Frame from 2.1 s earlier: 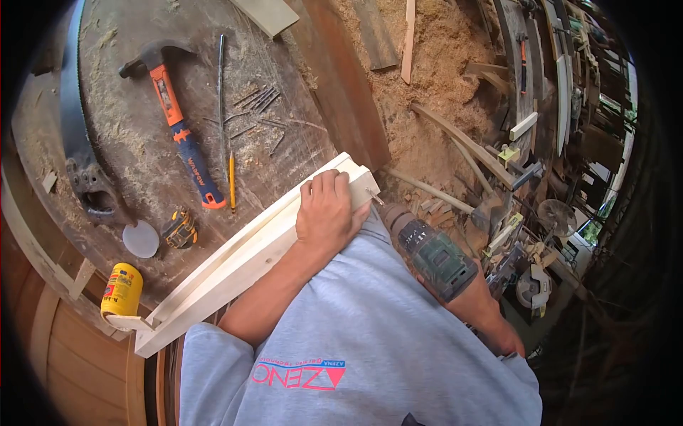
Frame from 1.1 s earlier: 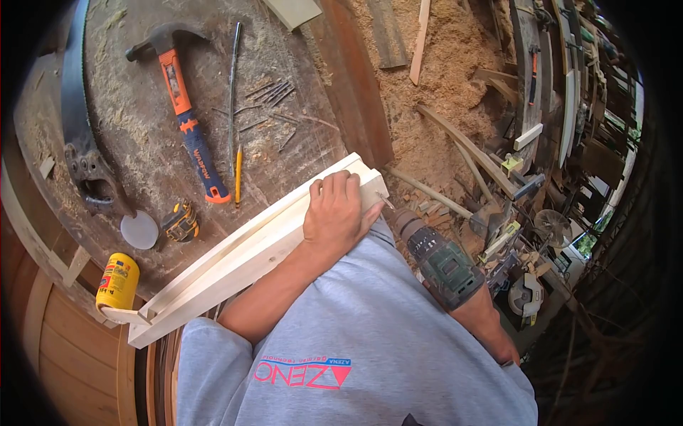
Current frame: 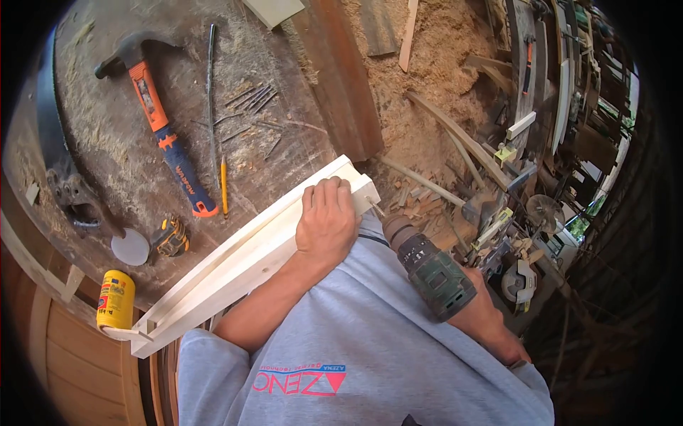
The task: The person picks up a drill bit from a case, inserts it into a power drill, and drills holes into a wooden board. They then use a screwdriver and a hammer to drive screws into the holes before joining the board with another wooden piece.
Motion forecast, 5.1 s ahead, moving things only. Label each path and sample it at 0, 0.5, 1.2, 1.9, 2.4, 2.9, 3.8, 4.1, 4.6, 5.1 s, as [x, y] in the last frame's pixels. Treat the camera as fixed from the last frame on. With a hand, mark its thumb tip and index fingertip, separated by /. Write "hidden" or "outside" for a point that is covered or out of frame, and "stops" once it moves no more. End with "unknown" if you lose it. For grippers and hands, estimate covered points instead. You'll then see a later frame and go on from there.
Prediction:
green cordless power drill: [432, 274] [427, 278] [415, 287] [412, 290] [412, 288] [414, 288] [414, 286] [412, 279] [477, 270] [422, 256]
pale curved wooden frame assembly: [254, 256] [255, 252] [255, 248] [271, 235] [273, 233] [274, 231] [275, 229] [264, 246] [256, 280] [261, 277]
right hand: [424, 296]/[425, 265] [421, 296]/[429, 271] [425, 300]/[440, 271] [425, 294]/[438, 275] [425, 294]/[436, 273] [425, 291]/[438, 272] [426, 290]/[438, 271] [421, 301]/[435, 276] [455, 282]/[462, 271] [410, 270]/[415, 260]

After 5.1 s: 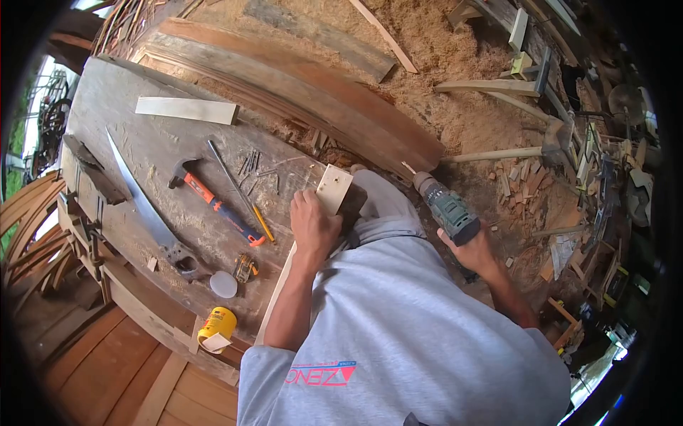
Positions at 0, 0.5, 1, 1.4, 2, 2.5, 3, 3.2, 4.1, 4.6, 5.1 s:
green cordless power drill: [448, 211] [433, 197] [425, 173] [416, 150] [416, 142] [410, 148] [430, 165] [433, 163] [411, 167] [402, 184] [400, 161]
pale curved wooden frame assembly: [286, 272] [288, 275] [280, 284] [278, 290] [277, 291] [272, 299] [275, 294] [275, 295] [259, 297] [260, 290] [269, 293]
left hand: [334, 210]/[314, 191] [337, 216]/[318, 193] [316, 189]/[301, 179] [313, 182]/[295, 175] [312, 183]/[297, 177] [311, 182]/[295, 175] [299, 219]/[269, 208] [301, 224]/[276, 214] [283, 216]/[272, 208] [282, 217]/[267, 210] [292, 224]/[279, 214]
right hand: [440, 232]/[445, 220] [425, 215]/[427, 204] [421, 200]/[422, 184] [423, 179]/[414, 157] [419, 173]/[410, 149] [425, 178]/[418, 160] [433, 195]/[429, 167] [436, 193]/[431, 163] [423, 192]/[413, 167] [408, 211]/[412, 191] [406, 193]/[401, 168]

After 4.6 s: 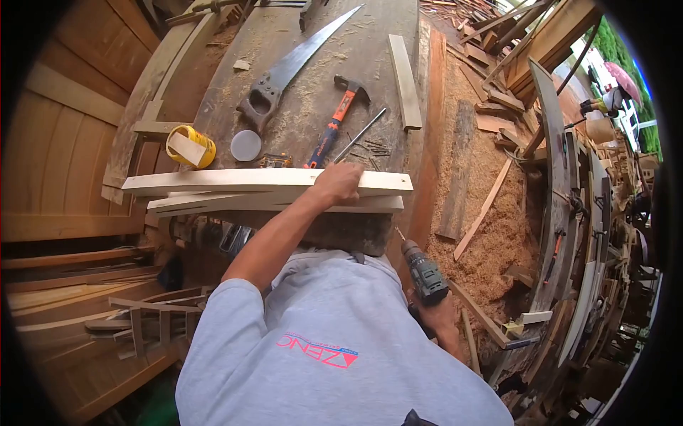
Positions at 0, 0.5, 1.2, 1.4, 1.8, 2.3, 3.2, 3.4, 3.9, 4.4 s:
green cordless power drill: [426, 275] [443, 264] [445, 238] [446, 234] [439, 234] [453, 219] [438, 223] [439, 220] [437, 221] [435, 227]
pale curved wooden frame assembly: [267, 186] [268, 197] [281, 199] [283, 198] [293, 194] [296, 193] [303, 188] [305, 188] stops
left hand: [351, 190]/[353, 175] [349, 201]/[356, 187] [362, 205]/[369, 185] [363, 203]/[368, 185] [364, 204]/[368, 188] [359, 204]/[369, 188] stops
right hand: [410, 288]/[420, 285] [425, 279]/[436, 268] [422, 255]/[434, 246] [422, 251]/[432, 239] [421, 242]/[425, 240] [429, 229]/[439, 228] [429, 235]/[429, 219] [426, 229]/[429, 217] [426, 228]/[430, 219] [426, 236]/[432, 223]

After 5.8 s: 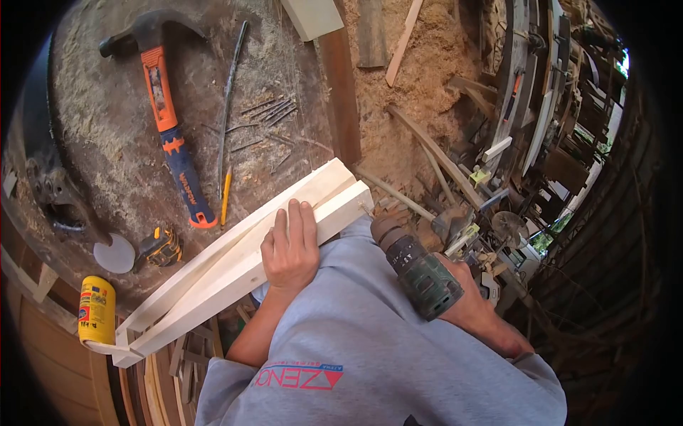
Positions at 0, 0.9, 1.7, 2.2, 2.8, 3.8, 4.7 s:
green cordless power drill: [420, 274] [412, 268] [415, 268] [504, 320] [373, 246] [401, 196] [382, 211]
pale curved wooden frame assembly: [238, 259] [240, 251] [227, 268] [228, 280] [237, 285] [234, 279] [242, 266]
left hand: [294, 228]/[301, 199] [294, 228]/[302, 199] [298, 233]/[301, 201] [301, 229]/[306, 198] [286, 239]/[282, 210] [260, 258]/[240, 230] [259, 278]/[264, 264]
right hand: [412, 294]/[418, 266] [403, 290]/[405, 256] [413, 292]/[412, 265] [469, 320]/[474, 301] [368, 254]/[369, 252] [395, 207]/[399, 204] [383, 221]/[382, 217]

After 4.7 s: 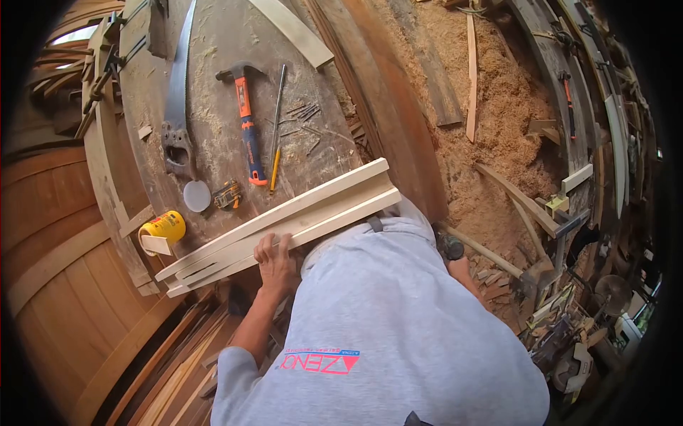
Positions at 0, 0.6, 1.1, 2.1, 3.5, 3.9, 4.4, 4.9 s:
green cordless power drill: [451, 248] [457, 211] [452, 234] [450, 229] [446, 225] [453, 231] [442, 253] [444, 278]
pale curved wooden frame assembly: [277, 229] [277, 232] [276, 224] [280, 232] [286, 241] [290, 240] [303, 211] [318, 212]
left hand: [292, 252]/[293, 229] [280, 249]/[282, 237] [264, 239]/[263, 221] [227, 270]/[217, 239] [203, 263]/[186, 256] [207, 279]/[195, 251] [377, 175]/[392, 174] [394, 149]/[387, 137]
right hand: [450, 258]/[452, 257] [455, 222]/[460, 219] [449, 246]/[454, 244] [452, 242]/[455, 241] [441, 239]/[445, 229] [441, 244]/[447, 236] [432, 263]/[444, 265] [427, 283]/[434, 289]

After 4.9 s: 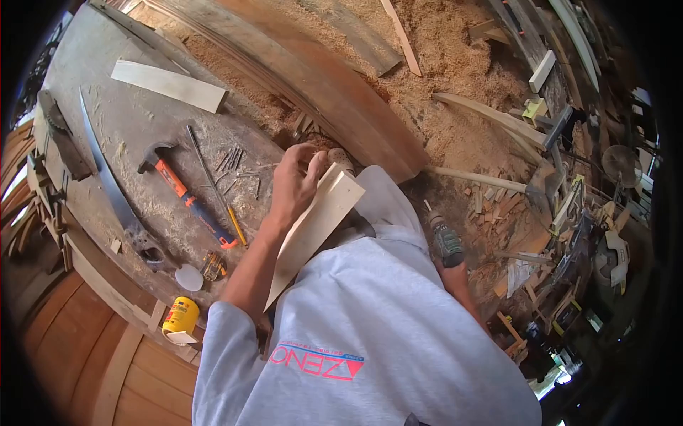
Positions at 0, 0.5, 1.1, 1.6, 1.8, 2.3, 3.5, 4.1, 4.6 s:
green cordless power drill: [447, 242] [427, 257] [416, 246] [422, 245] [413, 244] [416, 244] [403, 260] [390, 240] [400, 249]
pale curved wooden frame assembly: [288, 260] [266, 273] [268, 269] [268, 269] [268, 269] [270, 267] [269, 258] stops
left hand: [330, 158]/[318, 145] [335, 216]/[322, 203] [353, 211]/[323, 202] [351, 213]/[323, 204] [350, 216]/[324, 203] [351, 217]/[326, 205] [347, 225]/[327, 204] [348, 227]/[327, 207] [348, 224]/[326, 199]
right hand: [432, 255]/[442, 256] [420, 281]/[424, 262] [404, 268]/[412, 255] [410, 269]/[417, 256] [403, 265]/[410, 252] [406, 269]/[406, 247] [397, 277]/[396, 250] [388, 261]/[388, 224] [396, 268]/[401, 243]

